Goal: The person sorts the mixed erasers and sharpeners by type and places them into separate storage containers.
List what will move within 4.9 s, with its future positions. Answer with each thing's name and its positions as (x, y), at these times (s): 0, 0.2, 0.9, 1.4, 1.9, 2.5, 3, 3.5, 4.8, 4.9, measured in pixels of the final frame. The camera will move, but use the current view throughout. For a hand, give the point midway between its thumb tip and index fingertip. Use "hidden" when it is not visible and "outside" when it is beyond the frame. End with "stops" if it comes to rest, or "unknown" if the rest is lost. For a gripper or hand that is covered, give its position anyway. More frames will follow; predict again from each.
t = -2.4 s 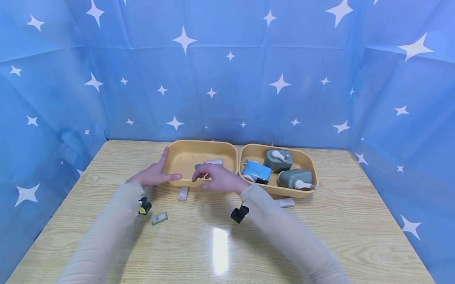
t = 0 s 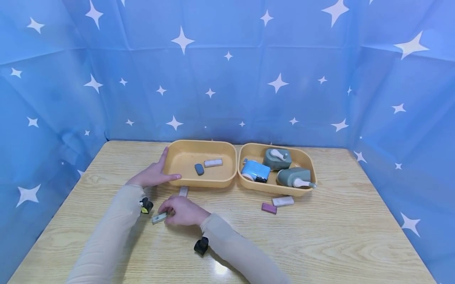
pale green eraser: (159, 219) (159, 218) (162, 223) (167, 222) (174, 216) (181, 210) (185, 206) (192, 197) (222, 168) (222, 168)
right hand: (167, 219) (166, 220) (168, 222) (173, 221) (180, 216) (187, 211) (192, 205) (198, 197) (228, 169) (227, 169)

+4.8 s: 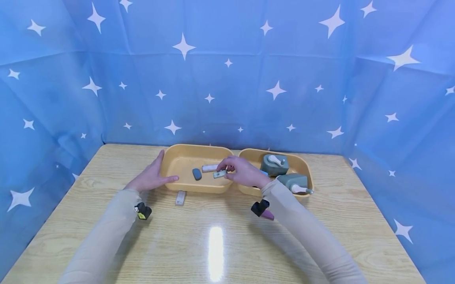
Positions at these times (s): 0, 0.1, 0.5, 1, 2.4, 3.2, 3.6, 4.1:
right hand: (226, 175) (226, 174) (225, 170) (221, 169) (234, 176) (247, 189) (254, 194) (259, 205)

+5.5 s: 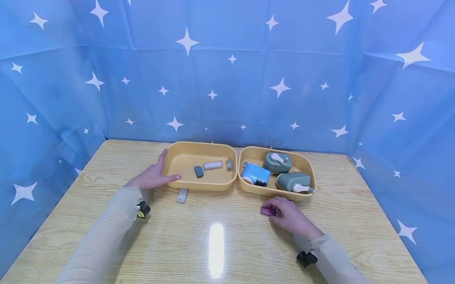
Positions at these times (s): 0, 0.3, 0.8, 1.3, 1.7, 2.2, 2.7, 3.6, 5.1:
magenta eraser: (268, 211) (267, 211) (265, 213) (262, 215) (257, 214) (251, 214) (247, 211) (239, 205) (222, 193)
right hand: (272, 213) (271, 213) (269, 214) (266, 215) (260, 216) (254, 214) (251, 211) (243, 207) (227, 194)

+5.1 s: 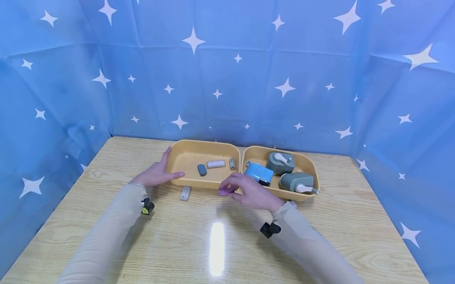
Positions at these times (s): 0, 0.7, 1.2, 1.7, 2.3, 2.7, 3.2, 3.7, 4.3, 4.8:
magenta eraser: (225, 192) (223, 183) (221, 176) (219, 170) (215, 165) (217, 167) stops
right hand: (230, 193) (226, 185) (225, 177) (222, 171) (219, 165) (219, 163) (225, 170) (233, 176) (236, 185) (241, 191)

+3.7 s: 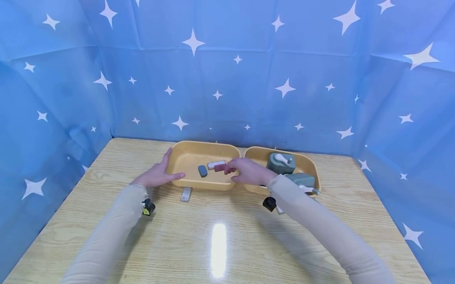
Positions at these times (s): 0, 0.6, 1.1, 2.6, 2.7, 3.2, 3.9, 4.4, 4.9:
long white eraser: (279, 211) (279, 211) (279, 211) (279, 211) (279, 211) (279, 211) (288, 207) (290, 212) (289, 215)
right hand: (233, 177) (237, 186) (241, 192) (273, 207) (274, 207) (282, 210) (289, 212) stops

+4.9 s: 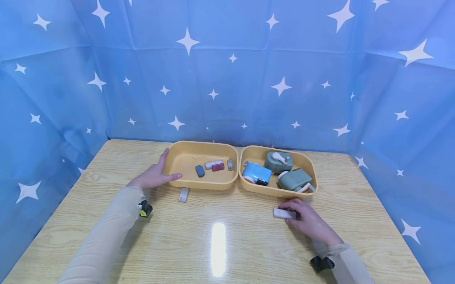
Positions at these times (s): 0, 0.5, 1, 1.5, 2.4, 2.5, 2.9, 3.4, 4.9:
long white eraser: (284, 214) (282, 215) (275, 214) (265, 213) (244, 205) (242, 205) (236, 202) (229, 195) (220, 173)
right hand: (287, 213) (285, 216) (279, 215) (268, 214) (248, 206) (246, 206) (239, 204) (233, 197) (225, 174)

